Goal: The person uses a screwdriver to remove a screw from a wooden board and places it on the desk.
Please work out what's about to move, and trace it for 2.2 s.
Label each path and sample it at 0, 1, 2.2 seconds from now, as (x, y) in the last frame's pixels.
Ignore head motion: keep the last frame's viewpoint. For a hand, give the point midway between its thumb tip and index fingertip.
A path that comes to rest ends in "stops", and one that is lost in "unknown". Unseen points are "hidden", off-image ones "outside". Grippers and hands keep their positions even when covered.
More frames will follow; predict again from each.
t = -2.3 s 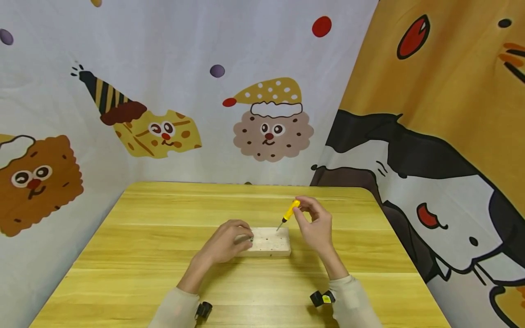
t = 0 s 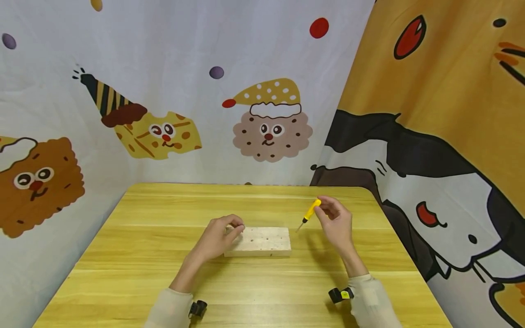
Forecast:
yellow-handled screwdriver: (308, 214) (311, 231) (307, 238)
left hand: (246, 229) (216, 234) (215, 240)
right hand: (318, 203) (313, 214) (307, 223)

